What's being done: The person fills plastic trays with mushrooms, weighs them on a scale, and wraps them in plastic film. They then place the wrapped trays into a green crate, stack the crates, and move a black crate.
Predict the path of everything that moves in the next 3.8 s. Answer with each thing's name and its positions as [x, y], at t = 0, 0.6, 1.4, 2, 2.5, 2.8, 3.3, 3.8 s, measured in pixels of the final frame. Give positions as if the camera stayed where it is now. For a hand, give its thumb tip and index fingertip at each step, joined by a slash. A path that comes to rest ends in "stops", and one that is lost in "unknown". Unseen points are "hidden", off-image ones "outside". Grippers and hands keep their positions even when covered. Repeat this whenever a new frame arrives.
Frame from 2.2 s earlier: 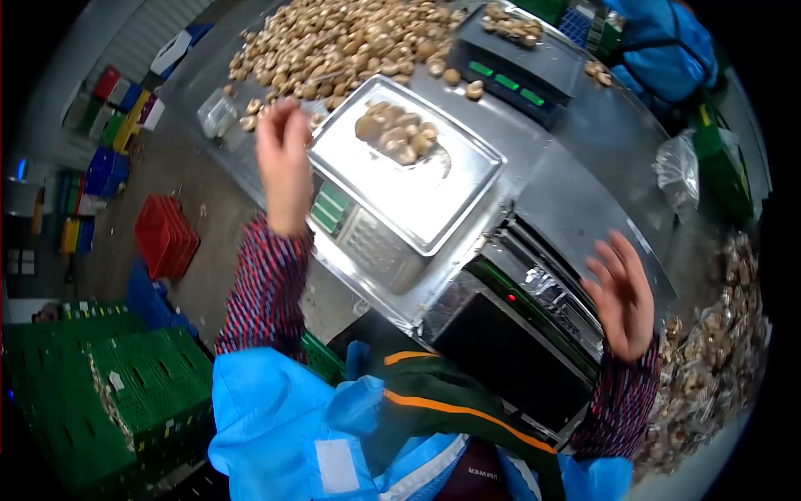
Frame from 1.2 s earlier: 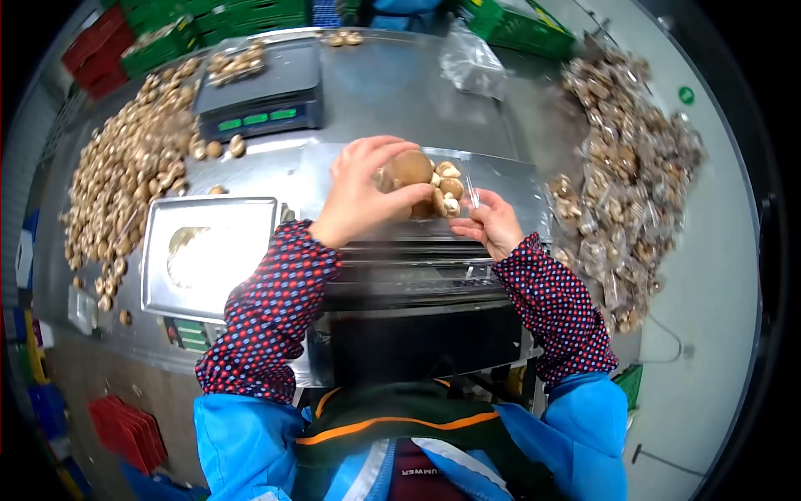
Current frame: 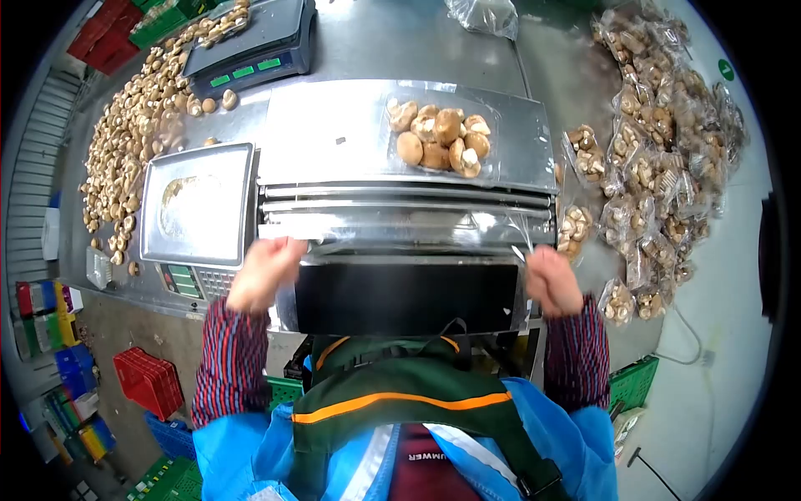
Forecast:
clear tray of mushrooms: [439, 137] [435, 128] [408, 294] [390, 299] [387, 301] [399, 324] [391, 360] [512, 332]
clear plastic film: [413, 233] [432, 103] [412, 289] [394, 295] [391, 297] [402, 319] [393, 356] [521, 335]
left hand: [305, 245]/[296, 267] [399, 74]/[408, 87] [337, 277]/[345, 288] [310, 272]/[324, 281] [303, 279]/[317, 288] [290, 294]/[303, 309] [365, 326]/[378, 329] [468, 344]/[471, 334]
right hand: [530, 257]/[536, 269] [464, 93]/[454, 91] [499, 278]/[478, 284] [446, 367]/[441, 352] [472, 325]/[477, 316] [506, 308]/[499, 320] [449, 352]/[436, 349] [555, 348]/[547, 337]

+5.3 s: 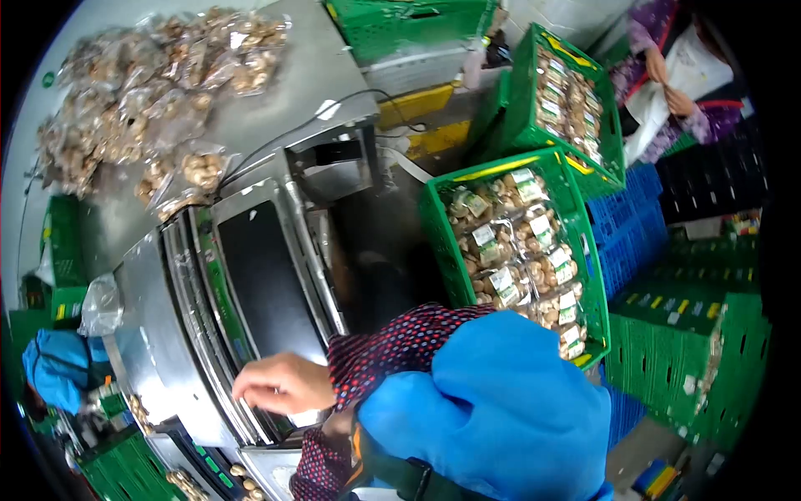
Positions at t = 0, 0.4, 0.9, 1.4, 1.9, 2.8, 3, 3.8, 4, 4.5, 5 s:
wrapped tray of mushrooms: [254, 73] [254, 73] [257, 76] [238, 108] hidden hidden hidden hidden hidden hidden hidden
left hand: [461, 403]/[466, 386] [379, 364]/[381, 349] [183, 185]/[173, 177] [177, 161]/[168, 175] [203, 499]/outside outside outside outside outside outside outside
right hand: [251, 395]/[241, 394] [267, 164]/[263, 156] [271, 67]/[274, 75] [244, 91]/[244, 94] [167, 146]/[163, 144] [192, 404]/[183, 400] [204, 419]/[205, 422] outside outside outside outside

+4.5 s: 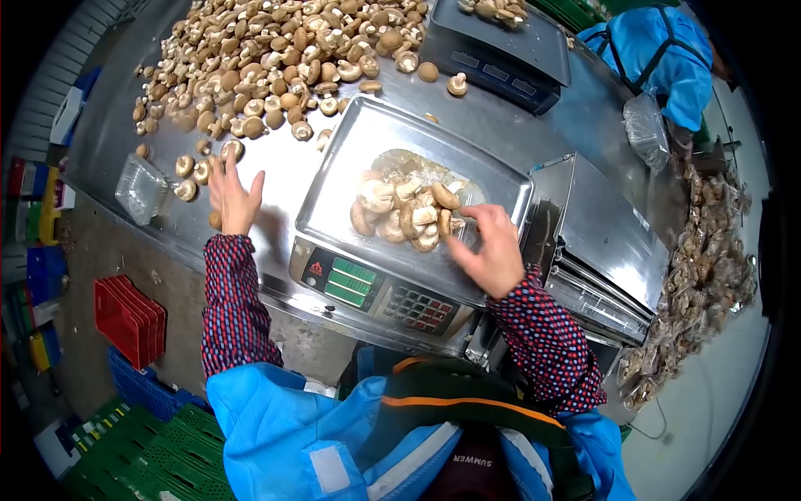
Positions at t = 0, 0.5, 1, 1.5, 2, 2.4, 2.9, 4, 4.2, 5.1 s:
clear tray of mushrooms: [408, 209] [407, 207] [407, 207] [407, 207] [407, 207] [407, 207] [407, 207] [469, 199] [591, 208] [645, 271]
small brown mushroom: [215, 219] [194, 219] hidden hidden hidden hidden hidden hidden hidden hidden
brown mushroom: [446, 197] [511, 273] [358, 351] hidden hidden hidden hidden hidden hidden hidden
left hand: [260, 175]/[236, 154] [199, 220]/[189, 214] [281, 161]/[274, 148] [301, 145]/[300, 137] [412, 246]/[448, 187] [130, 254]/[128, 243] [276, 189]/[274, 179] [437, 243]/[426, 160] [577, 248]/[571, 173] [606, 310]/[596, 316]
right hand: [459, 238]/[468, 216] [530, 269]/[506, 253] [370, 356]/[359, 337] [427, 279]/[411, 260] [463, 241]/[468, 199] [549, 242]/[560, 216] [469, 223]/[480, 180] [524, 223]/[522, 204] [626, 240]/[624, 221] [643, 336]/[641, 342]

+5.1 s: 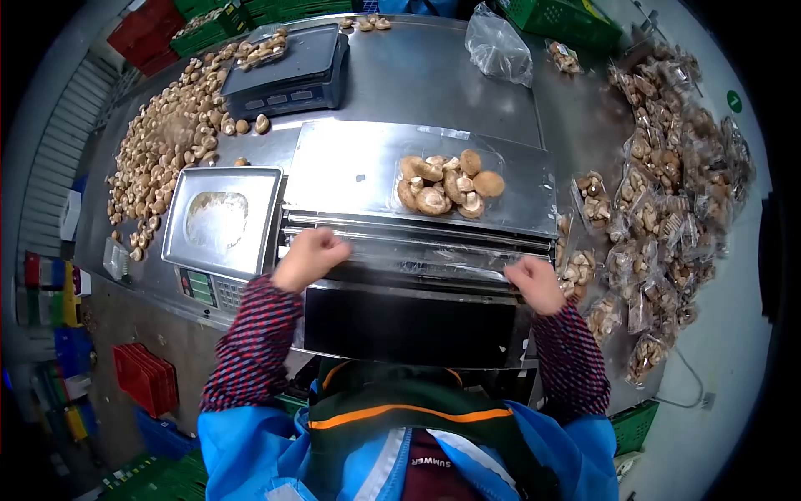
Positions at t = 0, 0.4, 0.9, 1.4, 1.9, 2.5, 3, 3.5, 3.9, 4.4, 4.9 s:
clear tray of mushrooms: [448, 184] [448, 184] [445, 186] [418, 320] [408, 372] [473, 403] [599, 418] [584, 454] outside [412, 472] [411, 475]
wrapped tray of mushrooms: hidden hidden hidden hidden [560, 243] [560, 243] [551, 269] [596, 234] [564, 247] [470, 315] [450, 479]
clear plastic film: [425, 261] [446, 150] [442, 178] [413, 314] [409, 368] [472, 401] [597, 416] [582, 450] outside [408, 467] hidden
left hand: [348, 248]/[335, 259] [372, 144]/[378, 169] [403, 143]/[412, 149] [341, 296]/[350, 303] [313, 346]/[323, 361] [495, 373]/[499, 372] [562, 269]/[582, 281] [599, 240]/[619, 239] [601, 266]/[590, 245] [509, 337]/[508, 304] [462, 488]/[480, 460]
right hand: [510, 273]/[516, 284] [579, 156]/[574, 166] [492, 161]/[481, 169] [492, 305]/[476, 305] [502, 375]/[496, 379] [516, 388]/[505, 384] [595, 448]/[586, 439] [579, 471]/[584, 458] outside [400, 473]/[393, 470] [398, 480]/[391, 476]

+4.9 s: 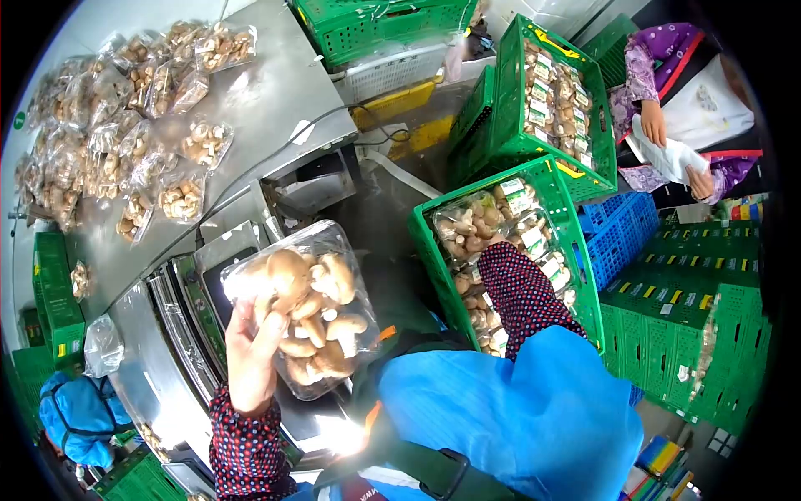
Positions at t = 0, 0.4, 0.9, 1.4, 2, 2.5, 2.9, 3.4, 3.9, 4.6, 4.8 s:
wrapped tray of mushrooms: [307, 309] [353, 256] [558, 199] [525, 193] stops
wrapped tray of mushrooms: [182, 199] [182, 199] [182, 199] [182, 199] [179, 208] [173, 167] [216, 209] [345, 200] [485, 270] hidden hidden
wrapped tray of mushrooms: [206, 142] [206, 142] [206, 142] [206, 142] [202, 142] [220, 122] [585, 206] [562, 228] [543, 245] stops
left hand: [278, 317]/[270, 281] [332, 247]/[332, 227] [299, 266]/[301, 256] [285, 264]/[285, 252] [195, 202]/[172, 207] [167, 156]/[176, 159] [195, 207]/[197, 198] [360, 211]/[314, 169] [285, 244]/[279, 218] [171, 175]/[157, 178] [145, 157]/[153, 181]
right hand: [487, 225]/[489, 233] [468, 211]/[478, 197] [569, 204]/[551, 200] [505, 196]/[535, 187] [204, 121]/[227, 106] [232, 107]/[240, 112] [606, 219]/[593, 206] [495, 169]/[470, 167] [509, 263]/[490, 263] [471, 144]/[476, 159] [258, 62]/[274, 56]

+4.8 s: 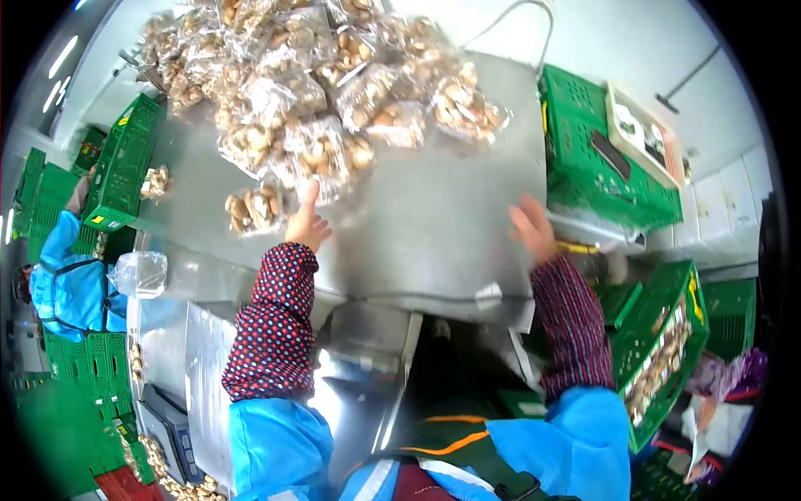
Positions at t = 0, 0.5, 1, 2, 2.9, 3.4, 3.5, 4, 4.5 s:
wrapped tray of mushrooms: [469, 110] [463, 146] [592, 320] [546, 497] [536, 493] [557, 500] [557, 500] [557, 500] hidden
wrapped tray of mushrooms: [319, 157] [348, 168] [433, 273] [415, 279] [480, 347] [560, 481] [569, 494] outside [507, 499]
wrapped tray of mushrooms: [357, 154] [357, 154] [357, 154] [357, 154] [357, 154] [357, 154] [357, 154] [352, 207] [338, 202]
left hand: [314, 187]/[303, 204] [331, 177]/[315, 166] [404, 291]/[412, 245] [395, 301]/[380, 273] [454, 371]/[454, 337] [527, 479]/[550, 478] [540, 494]/outside [407, 288]/[410, 253] [389, 234]/[354, 217]
right hand: [514, 210]/[524, 199] [446, 145]/[463, 129] [607, 325]/[606, 308] [571, 500]/[562, 496] outside/[543, 500] [589, 479]/[590, 479] [598, 466]/[584, 452] outside/[509, 500] [519, 488]/[510, 488]

